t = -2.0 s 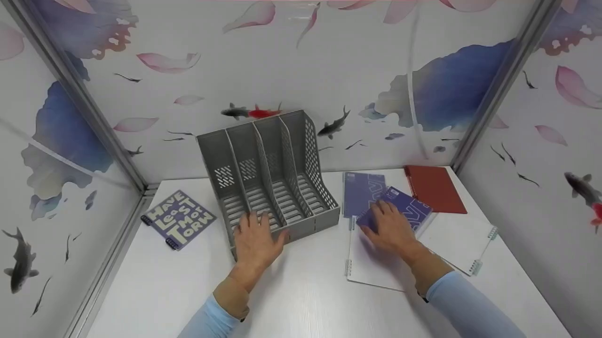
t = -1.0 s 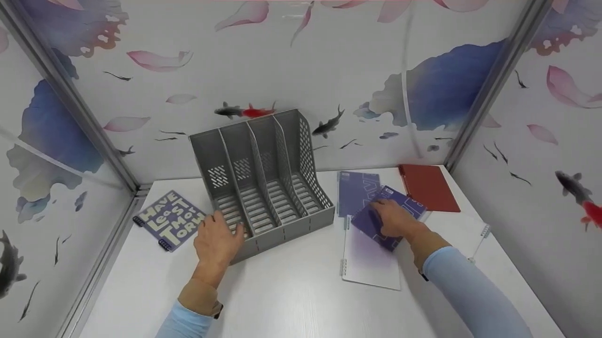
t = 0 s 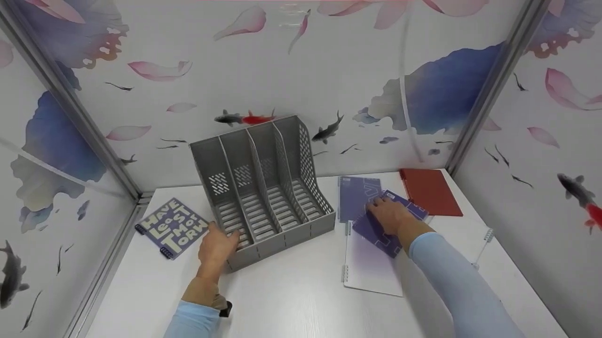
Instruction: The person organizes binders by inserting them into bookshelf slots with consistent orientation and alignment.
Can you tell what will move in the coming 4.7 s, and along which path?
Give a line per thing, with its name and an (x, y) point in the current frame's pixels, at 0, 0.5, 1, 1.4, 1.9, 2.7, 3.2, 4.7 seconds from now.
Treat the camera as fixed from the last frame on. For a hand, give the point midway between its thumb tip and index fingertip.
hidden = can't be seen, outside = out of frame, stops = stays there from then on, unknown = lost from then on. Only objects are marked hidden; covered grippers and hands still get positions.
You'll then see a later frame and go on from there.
dark purple lettered notebook: (389, 223) (390, 222) (390, 222) (392, 222) (394, 224) (400, 226) (405, 216) (366, 171)
right hand: (378, 218) (378, 218) (380, 217) (383, 212) (389, 209) (404, 207) (407, 200) (380, 174)

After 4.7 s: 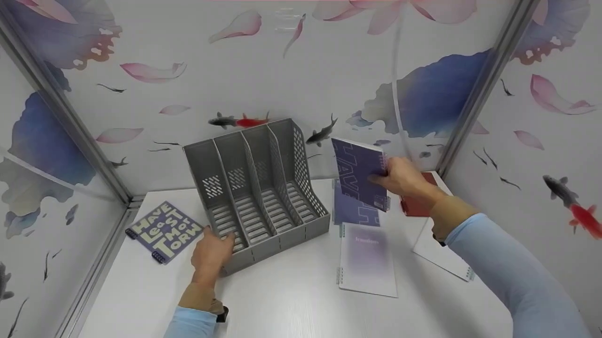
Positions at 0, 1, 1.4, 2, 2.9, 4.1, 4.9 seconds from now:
dark purple lettered notebook: (360, 174) (321, 168) (313, 170) (308, 175) (303, 176) (299, 171) (299, 171)
right hand: (374, 177) (334, 178) (326, 189) (321, 191) (316, 187) (330, 182) (354, 213)

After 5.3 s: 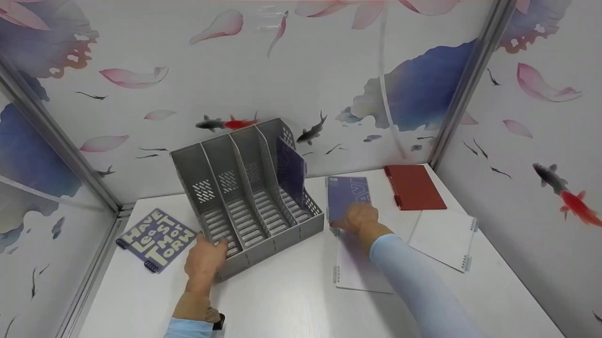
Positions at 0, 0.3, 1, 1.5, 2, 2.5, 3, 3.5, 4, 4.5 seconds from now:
white and lilac gradient notebook: (357, 261) (355, 261) (355, 264) (358, 265) (369, 269) (386, 259) (386, 237) (371, 220) (354, 204) (335, 188)
right hand: (346, 224) (345, 228) (346, 225) (349, 227) (355, 234) (367, 224) (372, 205) (381, 195) (378, 191) (364, 180)

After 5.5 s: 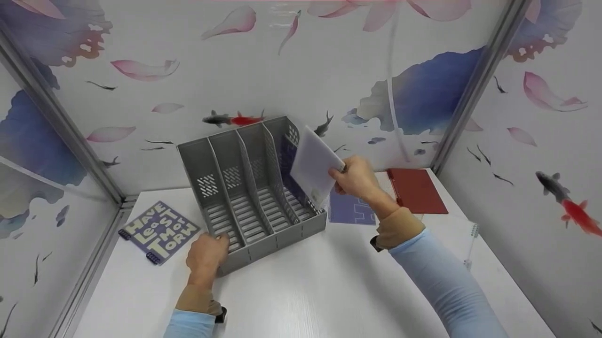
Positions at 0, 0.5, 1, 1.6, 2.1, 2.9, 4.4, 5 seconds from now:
white and lilac gradient notebook: (315, 168) (302, 174) (301, 176) (299, 175) stops
light purple lettered notebook: (352, 206) (352, 206) (352, 206) (352, 206) (352, 206) (352, 206) (347, 191) (352, 198)
right hand: (335, 176) (320, 183) (316, 185) (312, 183) (316, 188) (314, 187) (346, 213) (349, 219)

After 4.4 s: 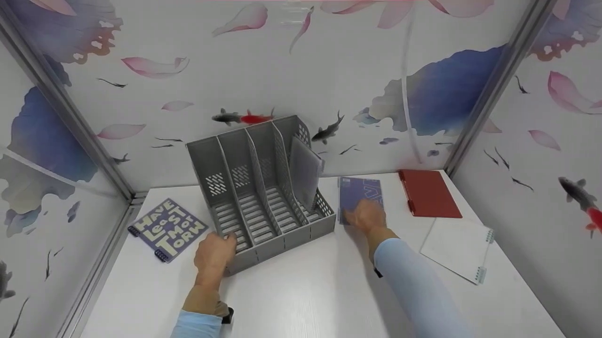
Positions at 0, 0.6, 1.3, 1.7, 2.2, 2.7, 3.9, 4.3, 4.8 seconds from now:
light purple lettered notebook: (361, 198) (366, 205) (366, 209) (369, 211) (371, 211) (373, 208) (375, 195) (375, 185) (373, 179)
right hand: (355, 215) (358, 221) (364, 222) (366, 225) (371, 222) (373, 220) (382, 204) (383, 197) (386, 193)

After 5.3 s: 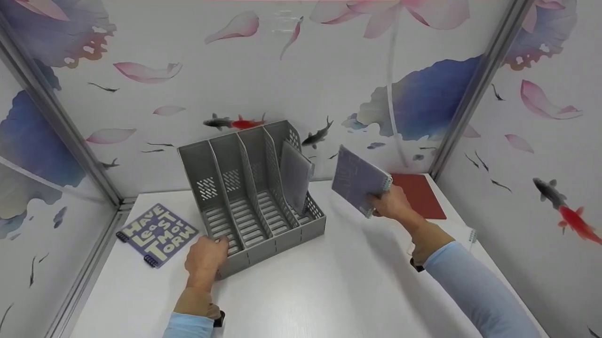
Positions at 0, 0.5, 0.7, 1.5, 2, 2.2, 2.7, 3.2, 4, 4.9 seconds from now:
light purple lettered notebook: (360, 181) (351, 182) (342, 183) (303, 181) (289, 180) (286, 182) (280, 187) (278, 188) (271, 186) (273, 186)
right hand: (373, 190) (364, 191) (354, 192) (317, 203) (301, 203) (298, 205) (292, 214) (289, 211) (285, 205) (291, 211)

